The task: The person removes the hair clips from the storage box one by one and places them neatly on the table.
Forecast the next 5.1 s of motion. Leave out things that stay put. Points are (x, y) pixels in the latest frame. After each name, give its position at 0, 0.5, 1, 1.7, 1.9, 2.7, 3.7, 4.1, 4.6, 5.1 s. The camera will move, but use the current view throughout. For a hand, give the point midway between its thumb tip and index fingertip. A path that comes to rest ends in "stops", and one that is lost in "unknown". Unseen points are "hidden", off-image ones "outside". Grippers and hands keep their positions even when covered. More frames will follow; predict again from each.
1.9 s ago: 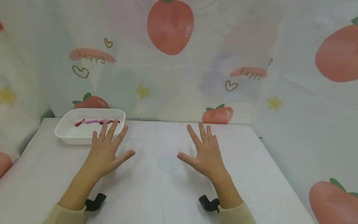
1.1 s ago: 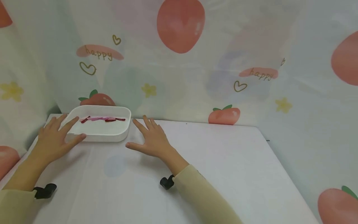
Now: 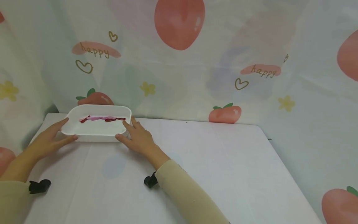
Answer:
white plastic storage box: (97, 123) (104, 127) (106, 128) (109, 130) (112, 130) (126, 133) (148, 138) (155, 140) (162, 145) (166, 148)
left hand: (80, 127) (85, 129) (85, 124) (86, 127) (89, 127) (104, 130) (125, 134) (132, 137) (139, 142) (143, 145)
right hand: (127, 127) (136, 130) (142, 126) (147, 126) (150, 127) (164, 131) (184, 139) (190, 141) (198, 144) (203, 147)

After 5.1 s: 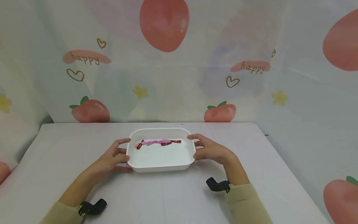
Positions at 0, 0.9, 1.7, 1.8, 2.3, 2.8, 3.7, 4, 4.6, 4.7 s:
white plastic storage box: (161, 150) (172, 157) stops
red hair clip: (176, 141) (176, 141) (181, 150) (181, 151) (184, 155) (184, 155) (188, 141) (189, 137) (194, 133) (194, 133)
left hand: (137, 148) (146, 151) stops
right hand: (198, 147) (199, 140) (186, 150) (186, 151) (187, 154) (186, 155) (190, 140) (193, 134) (198, 132) (199, 131)

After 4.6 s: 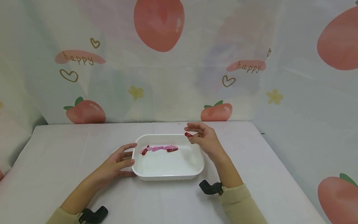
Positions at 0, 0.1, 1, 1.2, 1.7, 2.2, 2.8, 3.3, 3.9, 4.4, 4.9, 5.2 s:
red hair clip: (189, 135) (189, 134) (207, 123) (205, 123) (204, 131) (206, 136) (205, 138) (205, 142) (207, 148) stops
right hand: (194, 132) (196, 131) (211, 122) (210, 123) (210, 127) (212, 129) (211, 131) (211, 136) (212, 142) (213, 142) (210, 136) (205, 132)

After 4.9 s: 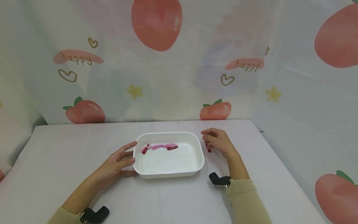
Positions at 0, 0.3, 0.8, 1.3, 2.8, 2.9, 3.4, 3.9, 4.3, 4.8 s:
red hair clip: (172, 147) (172, 147) (172, 147) (172, 147) (172, 162) (173, 164) (171, 161) (177, 163) stops
pink hair clip: (172, 145) (172, 145) (172, 145) (172, 145) hidden hidden hidden (174, 150) (175, 147) (179, 140)
right hand: (209, 134) (204, 131) (188, 136) (180, 144) (179, 157) (180, 159) (181, 157) (180, 151) (180, 145) (184, 139)

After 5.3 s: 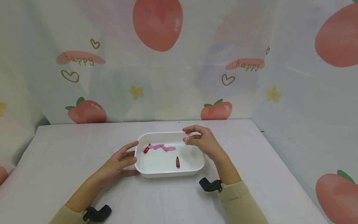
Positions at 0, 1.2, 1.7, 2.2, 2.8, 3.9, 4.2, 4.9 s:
pink hair clip: (187, 139) (203, 130) (205, 130) (209, 132) (213, 139) (214, 146) stops
right hand: (190, 136) (209, 122) (209, 124) (214, 126) (218, 131) (217, 140) (218, 140) (209, 130)

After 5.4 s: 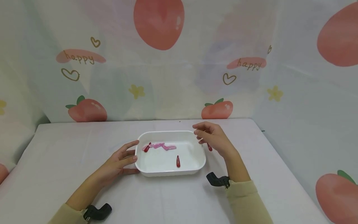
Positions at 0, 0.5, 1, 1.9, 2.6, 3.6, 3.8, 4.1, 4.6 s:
red hair clip: (178, 161) (178, 161) (178, 161) (177, 160) (175, 154) (188, 139) (190, 137) (194, 134) (203, 131)
right hand: (200, 130) (197, 132) (183, 149) (183, 160) (181, 153) (192, 137) (196, 135) (199, 132) (209, 129)

